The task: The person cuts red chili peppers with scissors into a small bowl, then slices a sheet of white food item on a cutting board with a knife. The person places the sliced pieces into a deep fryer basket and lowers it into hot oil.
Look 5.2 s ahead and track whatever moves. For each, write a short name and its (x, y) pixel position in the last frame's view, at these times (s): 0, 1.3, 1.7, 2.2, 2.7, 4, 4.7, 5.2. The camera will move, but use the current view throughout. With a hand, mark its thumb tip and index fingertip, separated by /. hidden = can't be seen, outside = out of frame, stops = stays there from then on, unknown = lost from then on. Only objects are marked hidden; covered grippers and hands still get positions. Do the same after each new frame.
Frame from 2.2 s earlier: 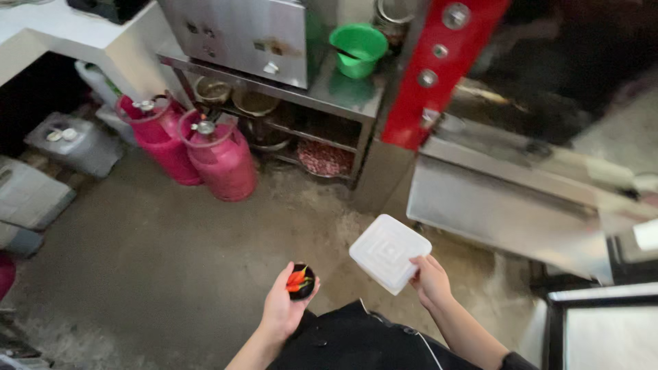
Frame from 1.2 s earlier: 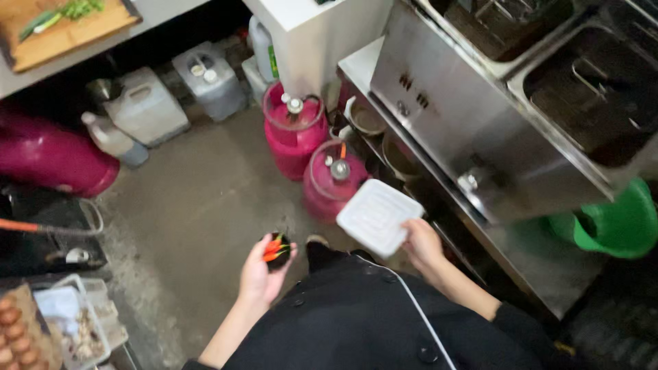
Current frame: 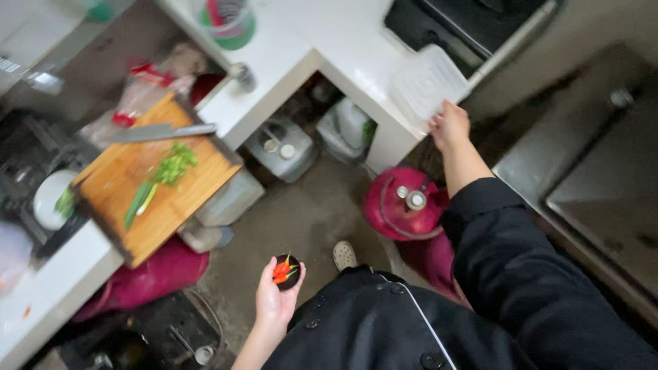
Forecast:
white lidded plastic container: (428, 87) hidden (432, 114) stops
small black bowl: (286, 272) (455, 317) (452, 359) outside outside (251, 78) (232, 63) (232, 63)
red chili pepper: hidden hidden hidden hidden hidden hidden (223, 58) (231, 37)
red chili pepper: (281, 270) (451, 307) (446, 348) (414, 359) (245, 356) (256, 80) (240, 72) (240, 72)
left hand: (271, 260)/(281, 259) (455, 301)/(457, 307) (454, 339)/(457, 345) (408, 345)/(421, 354) (223, 328)/(259, 316) (227, 123)/(220, 107) (203, 122)/(193, 96) (231, 81)/(226, 69)
right hand: (446, 100)/(448, 100) outside outside outside outside/(228, 353) (264, 99)/(262, 66) (252, 76)/(246, 66) (251, 57)/(254, 51)

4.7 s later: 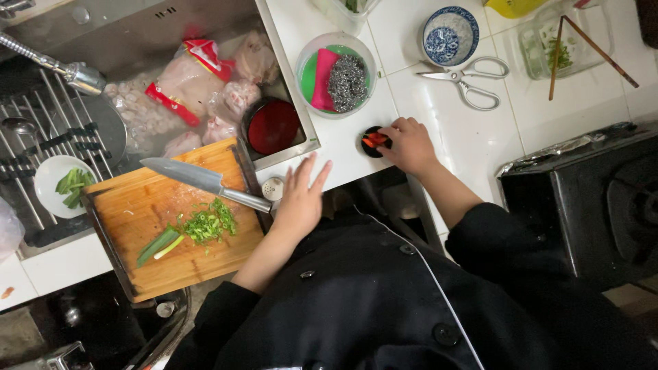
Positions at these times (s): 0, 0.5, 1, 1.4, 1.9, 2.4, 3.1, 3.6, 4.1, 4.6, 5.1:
silver kitchen scissors: (459, 77) (459, 77) (459, 77) (459, 77) (445, 81) (441, 104) (437, 114) (447, 124) (444, 136) (369, 193) (367, 189)
red chili pepper: (379, 138) (396, 123) (410, 135) (398, 134) stops
red chili pepper: (371, 141) (371, 141) hidden hidden hidden hidden hidden (400, 122) (397, 111) (364, 163) (362, 160)
left hand: (319, 194)/(324, 163) (366, 155)/(367, 138) (371, 133)/(370, 130) (368, 135)/(368, 133) (379, 165)/(377, 133) (381, 157)/(375, 150) (393, 153)/(378, 147) (401, 133)/(394, 115) (391, 123)/(399, 103) (358, 163)/(362, 158) (357, 162)/(360, 158)
right hand: (383, 149)/(382, 135) (393, 128)/(400, 124) (410, 137)/(415, 139) (445, 111)/(464, 83) (462, 110)/(475, 84) (444, 126)/(476, 107) (448, 140)/(463, 132) (452, 146)/(467, 144) (444, 161)/(452, 162) (375, 199)/(373, 208) (377, 193)/(374, 220)

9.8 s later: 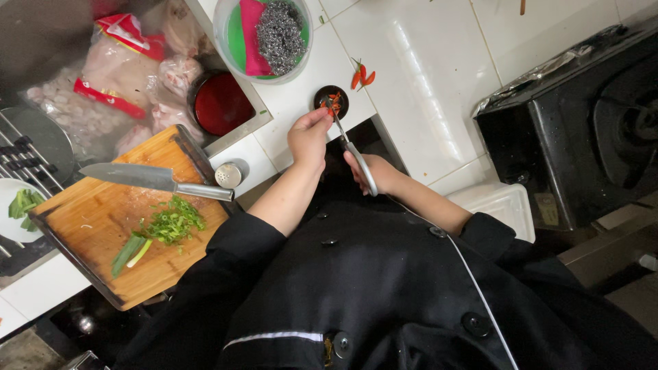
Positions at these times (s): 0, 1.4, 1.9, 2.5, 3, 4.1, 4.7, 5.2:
silver kitchen scissors: (349, 145) (365, 142) (387, 133) (384, 136) (362, 141) (348, 153) stops
red chili pepper: (355, 79) (355, 79) (354, 81) (352, 82) (342, 110) (331, 125) stops
left hand: (328, 116)/(325, 110) outside (341, 84)/(342, 81) (342, 79)/(346, 78) (338, 113)/(336, 104) (332, 128)/(331, 124) stops
right hand: (346, 153)/(355, 177) (365, 151)/(366, 173) (386, 146)/(381, 166) (381, 147)/(379, 166) (359, 153)/(358, 168) (345, 162)/(350, 180) (346, 161)/(351, 176) (346, 158)/(355, 181)

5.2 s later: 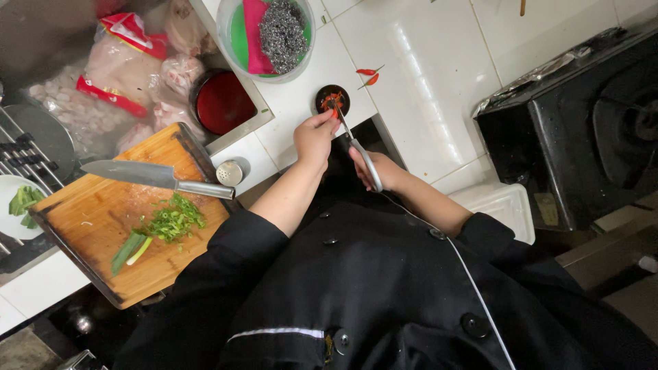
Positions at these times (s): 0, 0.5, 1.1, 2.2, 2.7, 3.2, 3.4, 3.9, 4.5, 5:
silver kitchen scissors: (355, 143) (352, 144) (351, 149) (352, 150) (353, 151) (362, 145) (380, 138) (394, 140) (353, 149) (336, 142)
red chili pepper: (366, 72) (366, 72) (366, 72) (366, 72) (366, 72) (366, 72) (366, 72) (361, 69) (313, 116) (313, 113)
left hand: (333, 116)/(333, 112) (335, 115)/(333, 111) (332, 116)/(331, 112) (331, 117)/(328, 114) (331, 116)/(327, 117) outside (360, 60)/(360, 39) (352, 72)/(360, 68) (316, 118)/(320, 108) (316, 119)/(315, 114)
right hand: (350, 149)/(358, 172) (349, 151)/(353, 170) (347, 156)/(354, 176) (350, 157)/(357, 178) (351, 158)/(364, 183) (361, 153)/(369, 176) (377, 147)/(378, 169) (390, 151)/(387, 171) (350, 158)/(358, 175) (336, 151)/(337, 171)

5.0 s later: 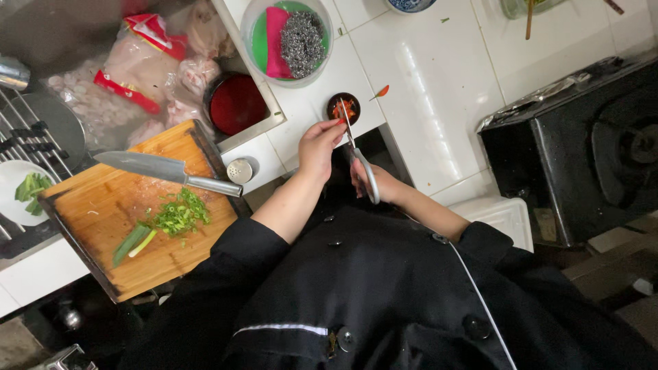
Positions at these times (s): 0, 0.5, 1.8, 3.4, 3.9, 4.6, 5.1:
silver kitchen scissors: (356, 151) (357, 154) (358, 161) (359, 163) (360, 165) (363, 163) (411, 152)
left hand: (340, 127)/(339, 122) (340, 129)/(340, 126) (341, 130)/(341, 127) (340, 130)/(340, 127) (342, 133)/(339, 130) (283, 17)/(278, 19) (383, 91)/(383, 81)
right hand: (356, 160)/(354, 179) (358, 161)/(358, 184) (355, 168)/(361, 189) (358, 171)/(360, 194) (357, 173)/(364, 193) (364, 172)/(366, 193) (406, 162)/(391, 181)

